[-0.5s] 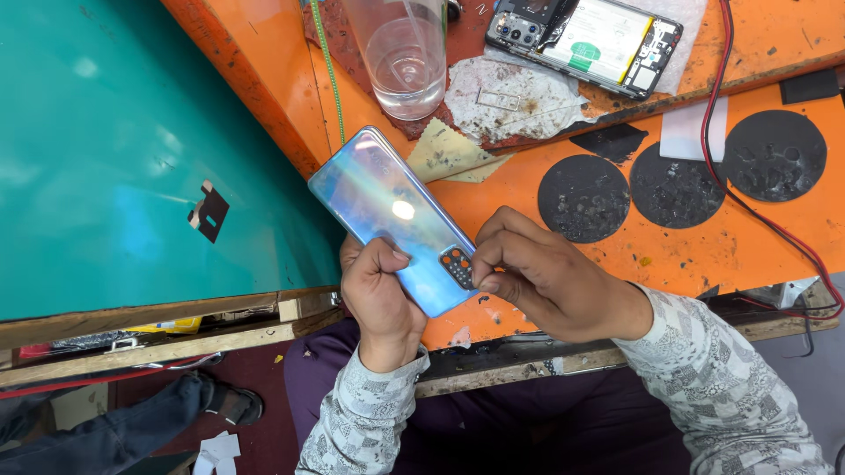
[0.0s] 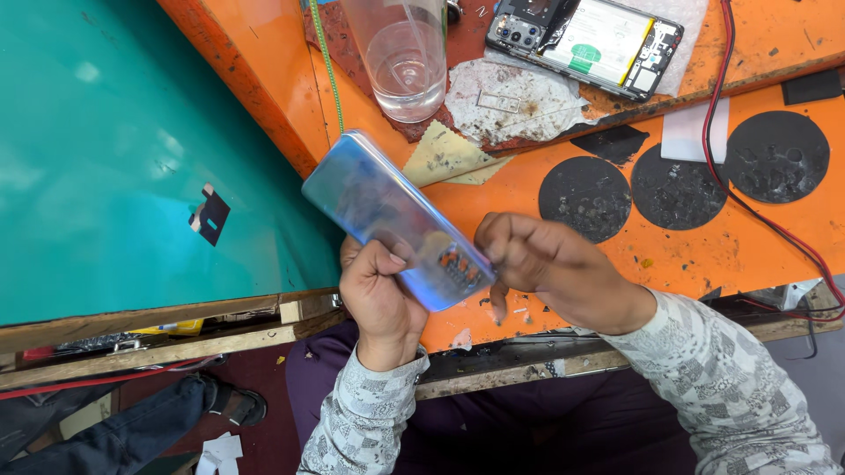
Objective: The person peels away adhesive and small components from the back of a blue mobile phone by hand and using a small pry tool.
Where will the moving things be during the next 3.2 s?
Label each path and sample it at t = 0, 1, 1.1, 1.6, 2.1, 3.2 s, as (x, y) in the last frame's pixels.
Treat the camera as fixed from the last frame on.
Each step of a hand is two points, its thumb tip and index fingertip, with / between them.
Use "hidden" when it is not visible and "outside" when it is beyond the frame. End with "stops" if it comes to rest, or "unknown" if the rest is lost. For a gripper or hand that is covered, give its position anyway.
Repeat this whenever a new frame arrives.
blue phone back cover: (396, 220) (376, 219) (378, 220) (363, 223) (347, 221) (409, 202)
small black adhesive piece: hidden (471, 237) (470, 239) (468, 254) (450, 305) hidden
left hand: (394, 257)/(385, 241) (389, 258)/(393, 256) (392, 258)/(399, 259) (380, 260)/(378, 255) (365, 261)/(354, 255) (405, 249)/(396, 203)
right hand: (521, 249)/(501, 265) (473, 262)/(479, 243) (472, 256)/(481, 245) (474, 271)/(482, 256) (460, 322)/(467, 303) (511, 232)/(500, 201)

